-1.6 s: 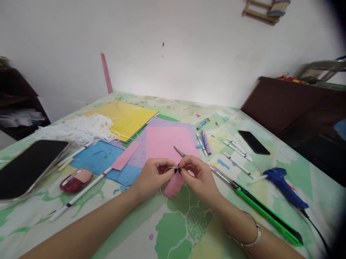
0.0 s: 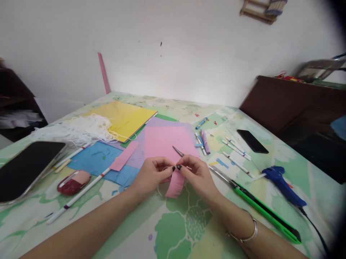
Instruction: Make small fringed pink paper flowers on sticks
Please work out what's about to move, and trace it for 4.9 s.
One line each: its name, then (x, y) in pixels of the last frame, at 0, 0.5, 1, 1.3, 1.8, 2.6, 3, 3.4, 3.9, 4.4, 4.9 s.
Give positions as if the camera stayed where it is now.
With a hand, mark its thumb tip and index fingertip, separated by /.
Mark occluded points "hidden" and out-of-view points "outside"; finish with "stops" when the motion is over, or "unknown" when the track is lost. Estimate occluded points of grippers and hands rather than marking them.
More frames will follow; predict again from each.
short white string: (158, 189) (158, 188) (158, 189) (159, 188) (158, 188) (158, 190) (160, 190) (160, 191) (164, 174) (160, 192) (159, 192)

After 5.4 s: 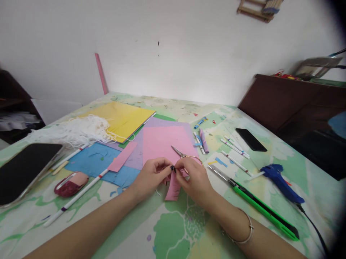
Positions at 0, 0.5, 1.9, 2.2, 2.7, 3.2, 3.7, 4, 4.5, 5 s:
fringed pink paper strip: (173, 187) (173, 186) (176, 183) (176, 183) (174, 185) (176, 179) stops
left hand: (175, 167)/(175, 173) (175, 167)/(175, 170) (178, 168)/(180, 167) (178, 169)/(182, 166) (177, 168)/(179, 167) (176, 166)/(177, 165) (176, 168)/(177, 166) (176, 169)/(176, 165) (176, 165)/(176, 169) (176, 164)/(176, 168)

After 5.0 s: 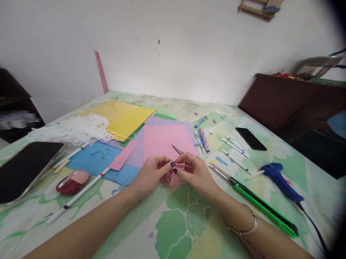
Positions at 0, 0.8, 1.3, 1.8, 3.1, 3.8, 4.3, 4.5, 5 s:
fringed pink paper strip: (176, 178) (177, 178) (180, 180) (183, 184) (187, 169) (179, 170) (166, 158) (165, 158) (169, 157)
left hand: (177, 163)/(177, 167) (177, 165)/(178, 168) (179, 172)/(177, 172) (174, 175)/(177, 179) (174, 167)/(178, 167) (179, 173)/(183, 165) (178, 165)/(178, 165) (177, 164)/(178, 164) (178, 167)/(179, 171)
right hand: (175, 169)/(176, 164) (178, 168)/(177, 165) (178, 172)/(177, 168) (180, 175)/(175, 168) (176, 168)/(177, 163) (177, 166)/(178, 164) (177, 165)/(179, 162) (179, 163)/(179, 163) (178, 168)/(179, 165)

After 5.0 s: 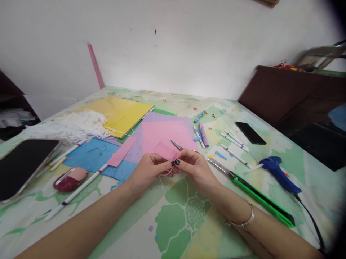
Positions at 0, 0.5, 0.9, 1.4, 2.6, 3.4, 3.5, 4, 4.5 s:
fringed pink paper strip: (167, 152) (169, 151) (173, 159) (179, 161) (183, 156) stops
short white string: (161, 176) (159, 178) (160, 183) (163, 165) (169, 169) (164, 165) (164, 165) (164, 167) (167, 168)
left hand: (177, 162)/(178, 166) (177, 163)/(177, 165) (178, 165)/(177, 166) (171, 164)/(173, 163) (173, 168)/(177, 166) (172, 162)/(177, 164) (172, 162)/(177, 164) (173, 166)/(178, 170) (177, 169)/(176, 168)

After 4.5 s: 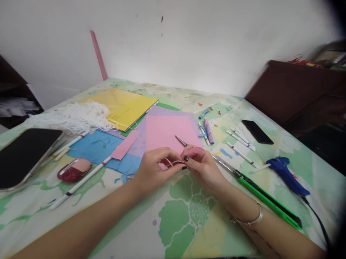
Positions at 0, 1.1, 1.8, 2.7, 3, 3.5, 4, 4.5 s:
fringed pink paper strip: (191, 153) (191, 155) (191, 156) (188, 159) (188, 159) (188, 159) (192, 156) (190, 160)
short white string: (172, 163) (170, 160) (164, 174) (167, 173) (166, 173) (166, 174) (168, 173) (177, 159)
left hand: (183, 165)/(182, 164) (179, 161)/(179, 163) (180, 158)/(182, 162) (180, 158)/(179, 164) (182, 157)/(179, 162) (182, 158)/(180, 162) (181, 159)/(173, 160) (183, 162)/(177, 159)

